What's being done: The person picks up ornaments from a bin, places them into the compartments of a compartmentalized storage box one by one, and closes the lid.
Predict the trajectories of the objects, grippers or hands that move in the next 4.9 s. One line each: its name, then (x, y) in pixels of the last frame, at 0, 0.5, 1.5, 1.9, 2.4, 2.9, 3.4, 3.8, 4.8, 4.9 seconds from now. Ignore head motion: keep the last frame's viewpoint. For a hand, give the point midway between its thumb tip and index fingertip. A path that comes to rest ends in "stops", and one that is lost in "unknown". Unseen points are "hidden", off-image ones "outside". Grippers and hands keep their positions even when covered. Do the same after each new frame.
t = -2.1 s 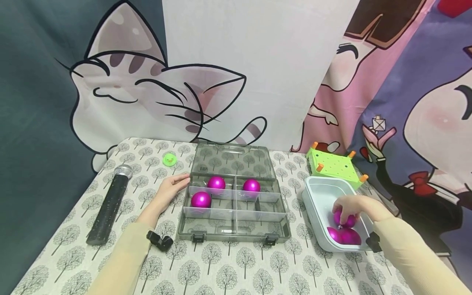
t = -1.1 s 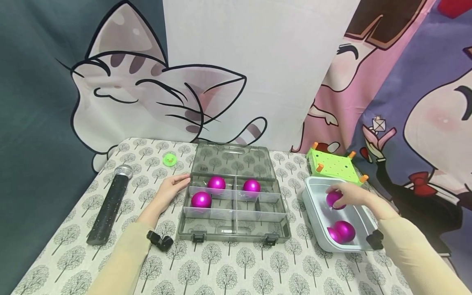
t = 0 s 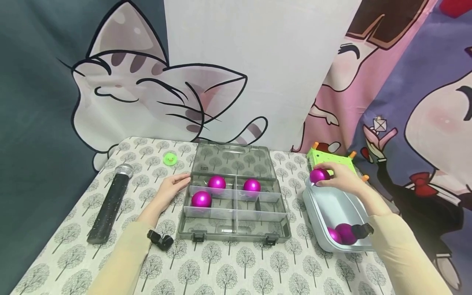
magenta ball ornament: (319, 176) (294, 162) (246, 164) (231, 173) (225, 189) (224, 195) (224, 195) (222, 201) stops
right hand: (316, 177) (291, 163) (241, 163) (226, 173) (219, 190) (218, 197) (218, 198) (219, 197) (239, 175) (244, 173)

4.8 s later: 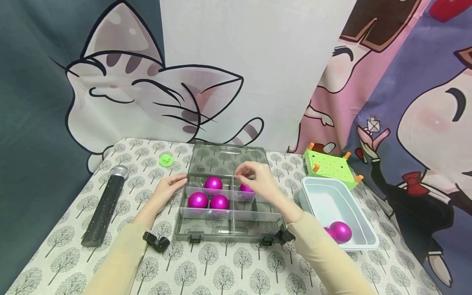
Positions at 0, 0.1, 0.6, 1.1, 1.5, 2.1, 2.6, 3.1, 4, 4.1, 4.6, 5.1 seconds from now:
magenta ball ornament: (340, 232) (340, 232) (340, 232) (340, 232) (340, 232) (340, 232) (340, 232) (342, 234) (345, 235) (345, 234) (344, 225) (336, 199)
right hand: (236, 175) (240, 173) (275, 165) (305, 167) (321, 181) (323, 206) (333, 220) (336, 229) (341, 235) (341, 235) (343, 225) (332, 198)

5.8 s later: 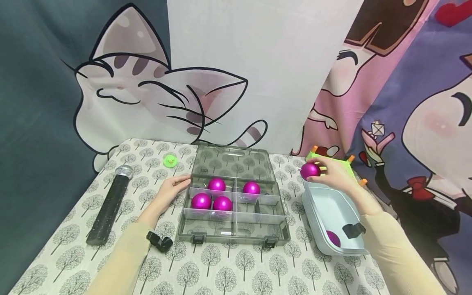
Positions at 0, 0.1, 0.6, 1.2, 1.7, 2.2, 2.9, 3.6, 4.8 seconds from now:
magenta ball ornament: (310, 171) (304, 170) (274, 174) (255, 190) (250, 201) (252, 202) (246, 206) stops
right hand: (308, 171) (302, 169) (271, 175) (251, 192) (246, 203) (247, 205) (247, 207) (254, 198) (303, 179)

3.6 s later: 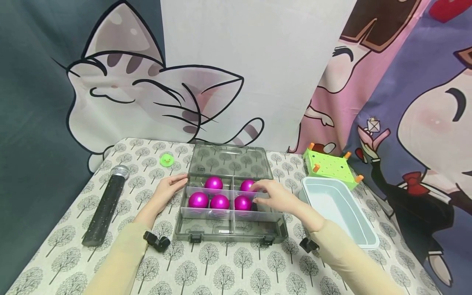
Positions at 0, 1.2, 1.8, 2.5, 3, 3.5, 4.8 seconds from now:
right hand: (251, 197) (300, 176) (315, 187) (320, 216) (323, 223) (326, 230) (328, 234)

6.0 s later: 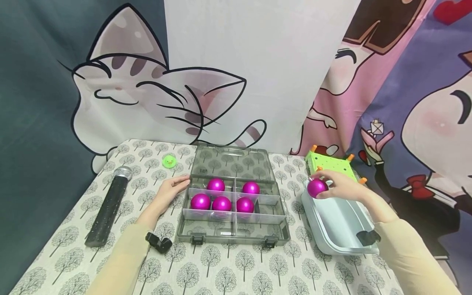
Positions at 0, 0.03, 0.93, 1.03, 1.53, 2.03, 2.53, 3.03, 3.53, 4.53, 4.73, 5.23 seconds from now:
magenta ball ornament: (318, 188) (316, 188) (279, 196) (278, 198) (275, 203) (275, 204) (274, 203) (271, 208) stops
right hand: (314, 188) (313, 187) (275, 198) (273, 200) (271, 205) (271, 206) (271, 206) (271, 205) (271, 191) (276, 154) (275, 152) (273, 161)

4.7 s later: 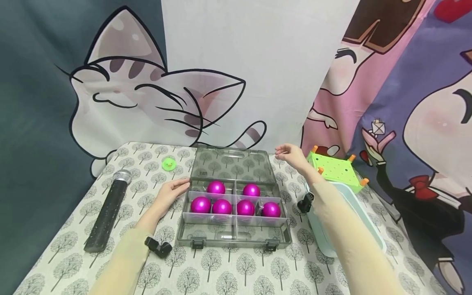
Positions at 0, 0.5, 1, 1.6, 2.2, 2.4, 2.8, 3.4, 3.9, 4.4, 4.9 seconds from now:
translucent gray storage box lid: (232, 165) (232, 165) (232, 165) (232, 165) (232, 163) (232, 160) (234, 153) (237, 150) (239, 149) (241, 151) (241, 154)
left hand: (187, 182) (188, 182) (188, 182) (187, 182) (188, 182) (188, 182) (187, 182) (187, 182) (186, 179) (186, 159) (188, 161)
right hand: (275, 154) (273, 163) (272, 172) (269, 178) (268, 176) (270, 173) (273, 167) (276, 165) (279, 167) (281, 168) (283, 170)

